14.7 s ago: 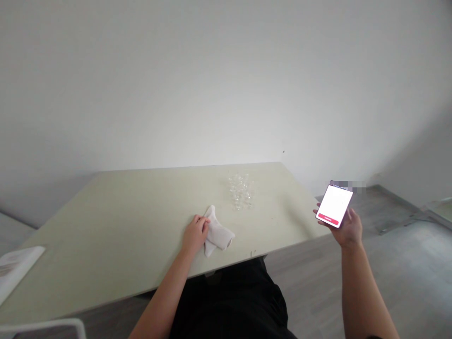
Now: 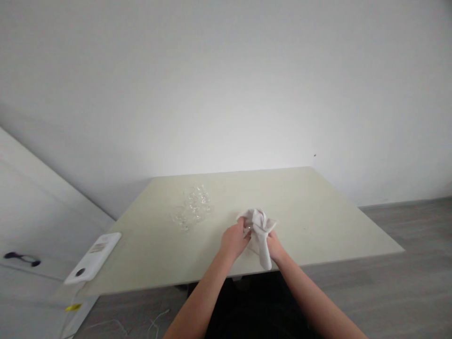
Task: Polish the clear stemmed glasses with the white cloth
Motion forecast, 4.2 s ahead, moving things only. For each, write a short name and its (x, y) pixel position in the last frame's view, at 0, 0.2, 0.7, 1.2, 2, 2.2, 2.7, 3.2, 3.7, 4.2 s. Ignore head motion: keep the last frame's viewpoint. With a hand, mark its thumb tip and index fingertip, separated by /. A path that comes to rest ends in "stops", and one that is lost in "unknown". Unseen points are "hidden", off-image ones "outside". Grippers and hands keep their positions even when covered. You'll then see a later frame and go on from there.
white cloth: (260, 234) (255, 233) (253, 230) (255, 232) (247, 233) (248, 232) (247, 233) (242, 233) (244, 229) (250, 226)
clear stemmed glass: (248, 229) (238, 223) (238, 221) (239, 222) (246, 233) (245, 230) (246, 232) (244, 231) (246, 229) (248, 228)
right hand: (256, 230)/(254, 224) (253, 227)/(251, 221) (252, 223)/(250, 220) (253, 222)/(251, 219) (247, 236)/(246, 226) (249, 228)/(246, 221) (249, 236)/(247, 226) (247, 234)/(243, 222) (250, 235)/(244, 224) (257, 232)/(250, 217)

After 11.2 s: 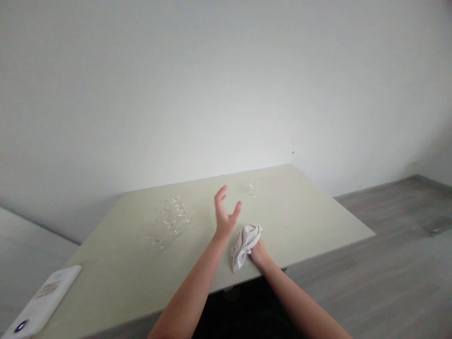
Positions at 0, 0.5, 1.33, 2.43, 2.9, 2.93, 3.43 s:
clear stemmed glass: (156, 240) (148, 240) (221, 233) (229, 237) stops
left hand: (238, 204)/(224, 191) (165, 240)/(140, 238) (229, 241)/(236, 231) (234, 240)/(237, 231) (231, 239)/(236, 228) (231, 239)/(235, 229) (235, 240)/(238, 227)
right hand: (246, 237)/(243, 235) (245, 239)/(244, 232) (239, 241)/(238, 231) (241, 241)/(237, 234) (239, 240)/(235, 232) (238, 243)/(234, 232) unknown

